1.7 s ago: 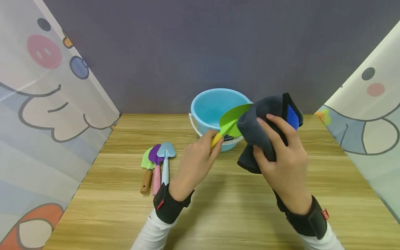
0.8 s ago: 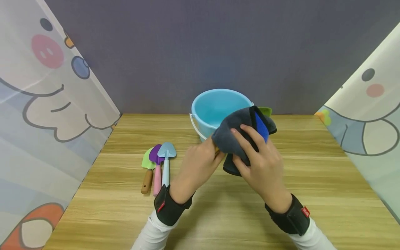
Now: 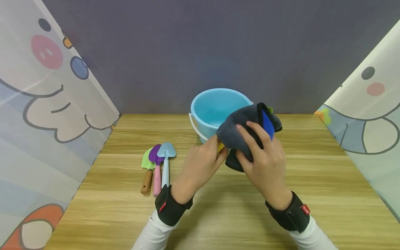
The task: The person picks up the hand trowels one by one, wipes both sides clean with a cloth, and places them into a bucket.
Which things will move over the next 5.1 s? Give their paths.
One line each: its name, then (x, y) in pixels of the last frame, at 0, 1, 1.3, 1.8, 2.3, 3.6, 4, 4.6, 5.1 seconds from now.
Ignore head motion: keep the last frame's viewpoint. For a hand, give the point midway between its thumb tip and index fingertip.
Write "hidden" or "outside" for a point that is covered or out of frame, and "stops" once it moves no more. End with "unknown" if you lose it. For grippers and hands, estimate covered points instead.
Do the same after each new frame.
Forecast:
dark grey and blue cloth: (248, 132) (264, 124) (266, 124) (271, 121) (276, 120) (248, 133) (237, 139) (238, 138) (243, 136)
green trowel with yellow handle: (234, 138) (229, 133) (229, 133) (229, 134) (229, 133) (221, 122) (229, 118) (233, 120) (237, 124)
left hand: (224, 147) (222, 143) (221, 143) (221, 143) (220, 142) (217, 141) (221, 148) (219, 155) (224, 154)
right hand: (241, 138) (256, 128) (258, 126) (263, 124) (269, 122) (244, 141) (231, 147) (234, 147) (239, 143)

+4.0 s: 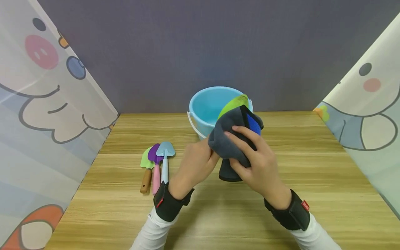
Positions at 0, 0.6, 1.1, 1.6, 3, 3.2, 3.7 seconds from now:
dark grey and blue cloth: (235, 138) (237, 137) (241, 134) (250, 131) (281, 117) (287, 116) (292, 116)
green trowel with yellow handle: (227, 117) (232, 119) (236, 123) (230, 143) (233, 130) (223, 120) (214, 107)
left hand: (220, 147) (218, 154) (222, 152) (227, 153) (222, 148) (215, 135) (206, 113)
right hand: (230, 146) (232, 145) (237, 141) (246, 135) (278, 115) (284, 113) (289, 114)

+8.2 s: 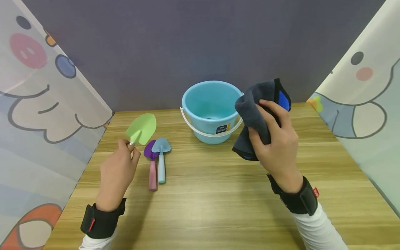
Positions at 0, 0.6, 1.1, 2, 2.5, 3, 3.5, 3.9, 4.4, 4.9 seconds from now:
dark grey and blue cloth: (261, 115) (259, 114) (249, 118) (236, 116) (230, 115) (231, 118) (231, 116) (230, 115) (230, 111) (233, 109)
light green trowel with wooden handle: (135, 138) (166, 121) (189, 111) (211, 102) (221, 98) (219, 102) (221, 100) (219, 99) (214, 107) (208, 115)
left hand: (125, 149) (154, 132) (179, 122) (210, 121) (216, 132) (217, 133) (217, 133) (217, 133) (214, 129) (212, 128)
right hand: (256, 116) (253, 117) (244, 123) (231, 124) (222, 122) (224, 124) (224, 123) (223, 123) (224, 118) (226, 114)

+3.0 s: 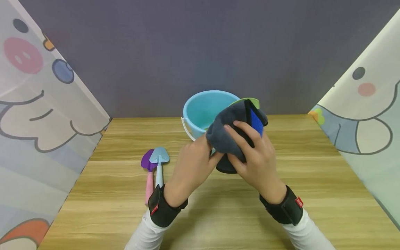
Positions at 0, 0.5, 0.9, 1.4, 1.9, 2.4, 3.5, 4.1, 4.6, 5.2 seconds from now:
dark grey and blue cloth: (236, 131) (236, 130) (235, 129) (235, 124) (238, 122) (246, 120) (256, 116) (261, 117) (253, 121) (229, 131)
light green trowel with wooden handle: (227, 119) (229, 118) (228, 118) (221, 126) (215, 134) (217, 129) (212, 124) (211, 117) (208, 114) (216, 114)
left hand: (220, 146) (220, 146) (220, 146) (216, 141) (215, 140) (211, 140) (199, 133) (203, 128) (204, 128) (210, 136)
right hand: (229, 138) (228, 137) (228, 136) (228, 131) (231, 127) (239, 123) (250, 115) (254, 116) (247, 127) (222, 140)

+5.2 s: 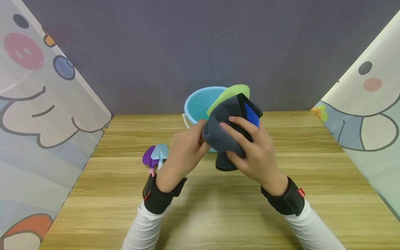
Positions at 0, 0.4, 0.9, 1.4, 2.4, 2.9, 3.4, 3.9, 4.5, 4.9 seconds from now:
dark grey and blue cloth: (231, 127) (231, 127) (234, 128) (238, 125) (260, 113) (266, 109) (270, 108) (273, 107) (266, 115) (235, 125)
light green trowel with wooden handle: (217, 110) (229, 120) (231, 120) (231, 122) (224, 128) (226, 126) (226, 125) (222, 116) (220, 121) (220, 116)
left hand: (212, 132) (216, 143) (215, 145) (217, 145) (217, 138) (219, 138) (218, 136) (215, 130) (209, 127) (208, 128)
right hand: (224, 136) (224, 137) (224, 137) (229, 134) (254, 117) (261, 111) (265, 108) (269, 107) (259, 119) (228, 132)

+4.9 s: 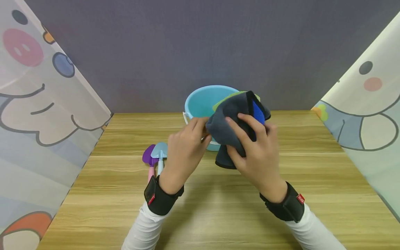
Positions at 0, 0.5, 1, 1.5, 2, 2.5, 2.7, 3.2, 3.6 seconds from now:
dark grey and blue cloth: (237, 124) (236, 124) (239, 123) (253, 116) (262, 112) (267, 110) (268, 111) stops
light green trowel with wooden handle: (221, 115) (227, 117) (225, 119) (224, 121) (225, 120) (212, 114) (202, 108) (221, 113) hidden
left hand: (209, 126) (210, 132) (211, 132) (212, 128) (211, 127) (203, 121) (196, 116) (212, 111) (222, 118)
right hand: (230, 130) (228, 128) (232, 124) (247, 115) (257, 109) (260, 106) stops

